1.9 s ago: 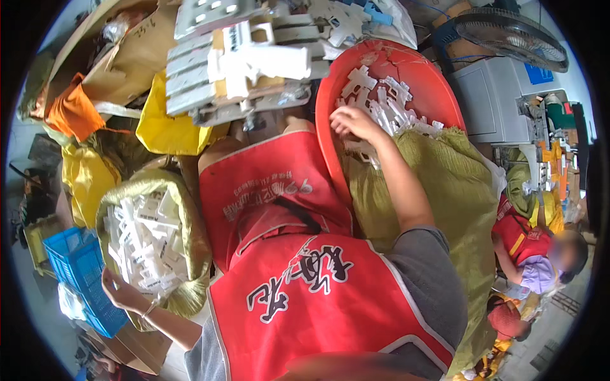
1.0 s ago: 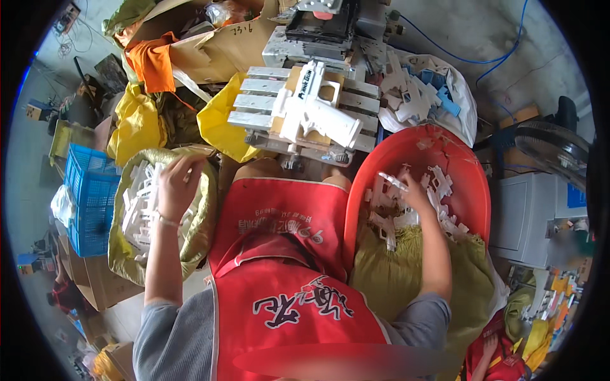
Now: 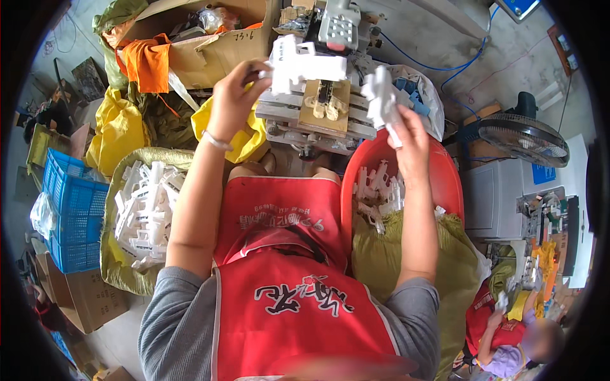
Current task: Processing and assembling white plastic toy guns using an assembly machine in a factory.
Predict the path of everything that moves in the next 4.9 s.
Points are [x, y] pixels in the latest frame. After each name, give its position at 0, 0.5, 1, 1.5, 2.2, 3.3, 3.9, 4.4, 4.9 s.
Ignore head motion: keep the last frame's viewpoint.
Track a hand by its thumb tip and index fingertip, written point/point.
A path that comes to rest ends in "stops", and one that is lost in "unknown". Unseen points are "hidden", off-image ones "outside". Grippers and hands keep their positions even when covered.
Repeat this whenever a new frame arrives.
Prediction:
white plastic toy gun: [299, 67] [224, 108] [167, 143] [128, 184] hidden hidden hidden hidden hidden
white plastic toy gun: [383, 101] [339, 104] [338, 108] [242, 106] hidden hidden hidden hidden hidden
white plastic toy gun: hidden hidden hidden hidden hidden [407, 156] [330, 100] [342, 109] [342, 109]
large green woven sack: [396, 262] [396, 262] [396, 262] [396, 262] [396, 262] [396, 262] [396, 262] [410, 283] [407, 296]
left hand: [266, 81]/[266, 72] [198, 134]/[197, 125] [152, 175]/[150, 168] [124, 211]/[121, 207] [119, 243]/[113, 239] [240, 129]/[241, 122] [252, 137]/[258, 132] [300, 326]/[321, 322] [366, 236]/[368, 232]
right hand: [398, 120]/[395, 107] [356, 110]/[354, 100] [353, 116]/[355, 104] [266, 141]/[258, 117] [313, 211]/[313, 206] [400, 164]/[409, 154] [343, 120]/[340, 95] [414, 224]/[428, 209] [477, 268]/[477, 263]

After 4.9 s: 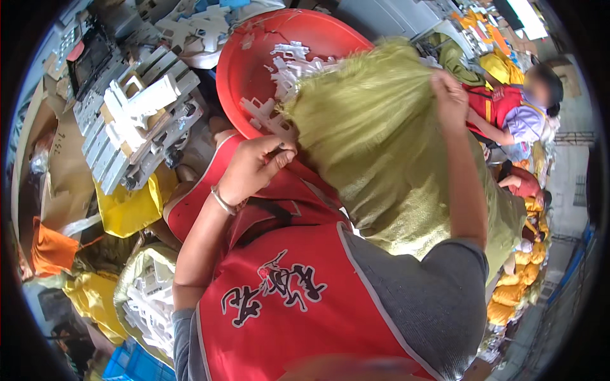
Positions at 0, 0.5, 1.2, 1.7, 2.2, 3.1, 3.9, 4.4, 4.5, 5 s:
large green woven sack: [391, 152] [419, 185] [383, 152] [384, 144] [373, 130] [409, 137] [381, 130] [390, 138] [383, 147] [387, 142]
left hand: [293, 159]/[291, 154] [344, 163]/[343, 148] [316, 210]/[306, 213] [314, 176]/[311, 171] [276, 153]/[267, 146] [364, 177]/[364, 161] [315, 145]/[312, 134] [332, 155]/[330, 134] [310, 137]/[305, 118] [325, 154]/[326, 146]
right hand: [429, 80]/[424, 76] [431, 127]/[436, 115] [439, 124]/[440, 119] [448, 96]/[451, 97] [469, 70]/[461, 74] [466, 121]/[465, 118] [419, 28]/[414, 25] [455, 62]/[454, 56] [433, 89]/[432, 84] [452, 91]/[451, 88]

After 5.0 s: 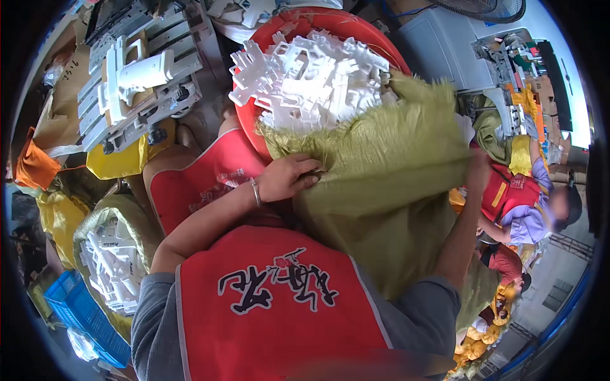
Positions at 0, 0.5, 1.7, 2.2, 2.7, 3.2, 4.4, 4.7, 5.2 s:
large green woven sack: [386, 186] [370, 191] [379, 196] [354, 189] stops
left hand: [315, 180]/[319, 172] [310, 212]/[318, 207] [313, 153]/[315, 135] [285, 187]/[292, 180] outside outside [175, 341]/[186, 345] [164, 314]/[172, 317] [140, 282]/[145, 283]
right hand: [473, 159]/[473, 155] [346, 104]/[338, 97] [423, 182]/[417, 174] [360, 82]/[356, 75] [243, 93]/[235, 81] [333, 89]/[340, 78] [323, 87]/[335, 76] [329, 84]/[342, 73] [331, 84]/[340, 74]

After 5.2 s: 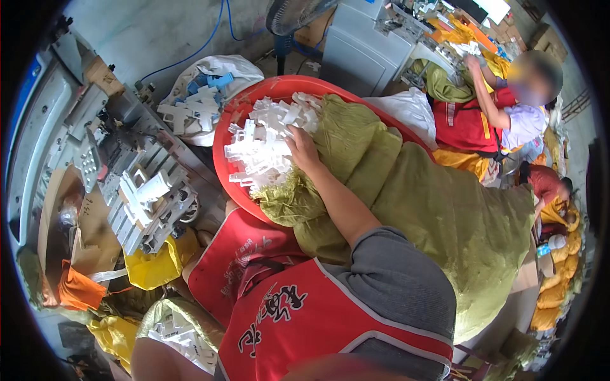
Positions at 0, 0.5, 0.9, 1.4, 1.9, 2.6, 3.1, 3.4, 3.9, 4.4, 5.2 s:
white plastic toy gun: [143, 195] [143, 195] [146, 199] [139, 191] [135, 266] [147, 310] [167, 365] hidden hidden hidden hidden
white plastic toy gun: hidden [286, 122] [268, 108] [187, 121] [135, 207] [138, 206] [138, 206] [138, 206] [138, 206] [143, 194] [139, 292]
white plastic toy gun: hidden hidden hidden hidden hidden hidden [261, 155] [234, 156] [191, 243] [198, 144] [143, 197]
left hand: [185, 311]/[189, 312] [160, 283]/[152, 282] [137, 232]/[125, 225] [133, 214]/[123, 209] [139, 292]/[136, 294] [160, 336]/[150, 334] [181, 380]/outside [175, 307]/[168, 302] [200, 251]/[196, 246] [137, 213]/[126, 203] [149, 319]/[140, 314]
right hand: [287, 139]/[289, 127] [294, 133]/[293, 121] [288, 120]/[287, 104] [222, 125]/[212, 114] [170, 186]/[146, 183] [250, 176]/[233, 170] [265, 153]/[256, 144] [244, 150]/[236, 138] [229, 247]/[199, 230] [227, 158]/[215, 143] [202, 136]/[193, 127]

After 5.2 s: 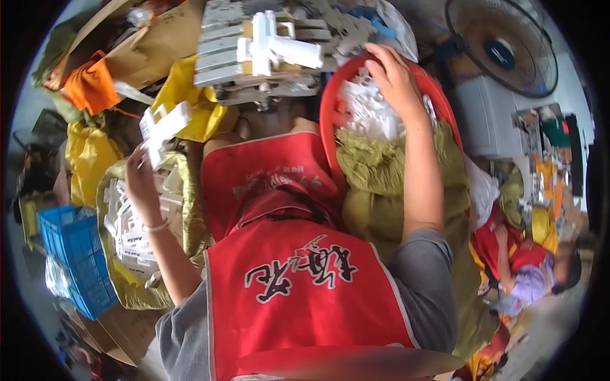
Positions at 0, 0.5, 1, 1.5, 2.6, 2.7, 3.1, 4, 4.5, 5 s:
white plastic toy gun: [162, 129] [118, 213] [107, 214] hidden hidden hidden hidden hidden hidden hidden
white plastic toy gun: [276, 46] [276, 46] [276, 46] [276, 46] [166, 108] [165, 111] [130, 162] [112, 203] hidden hidden
white plastic toy gun: hidden hidden [419, 93] [400, 87] [274, 48] [274, 48] [278, 50] stops
white plastic toy gun: hidden hidden hidden hidden hidden hidden hidden [417, 103] [406, 102] [395, 89]
left hand: [146, 162]/[140, 150] [134, 210]/[126, 201] [123, 220]/[116, 214] [200, 92]/[199, 86] [152, 135]/[146, 132] [149, 141]/[143, 138] [123, 192]/[121, 192] [123, 198]/[123, 189] [172, 118]/[179, 105] [250, 64]/[244, 41]
right hand: [371, 62]/[369, 47] [385, 133]/[400, 115] [420, 109]/[421, 102] [410, 106]/[403, 95] [309, 67]/[294, 41] [310, 67]/[294, 41] [376, 102]/[378, 90] [416, 116]/[423, 104] [406, 121]/[412, 111] [403, 111]/[407, 98]

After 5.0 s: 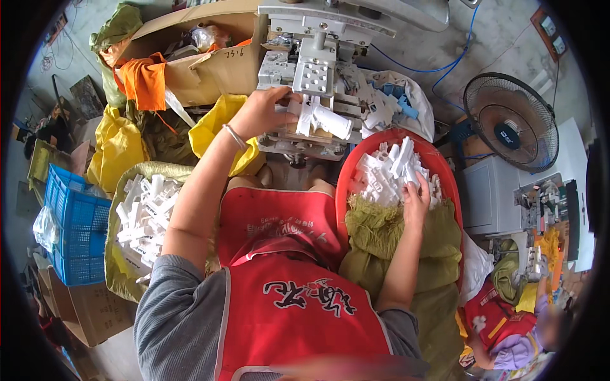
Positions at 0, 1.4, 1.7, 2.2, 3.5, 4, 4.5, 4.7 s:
white plastic toy gun: [319, 116] [143, 200] hidden hidden hidden hidden hidden hidden
white plastic toy gun: [407, 163] [318, 112] [318, 112] [318, 112] [319, 108] [239, 119] [178, 162] [135, 208]
white plastic toy gun: hidden hidden [407, 164] [334, 205] [417, 142] [313, 110] stops
left hand: [293, 119]/[293, 98] [137, 221]/[132, 213] [127, 224]/[124, 222] [314, 213]/[315, 193] [289, 114]/[293, 98] [218, 140]/[212, 132] [162, 186]/[160, 181] [147, 204]/[140, 197]
right hand: [411, 184]/[417, 172] [368, 182]/[378, 163] [411, 165]/[417, 150] [344, 209]/[358, 177] [423, 165]/[417, 150] [333, 133]/[330, 110] [376, 173]/[379, 162] [373, 172]/[376, 157]

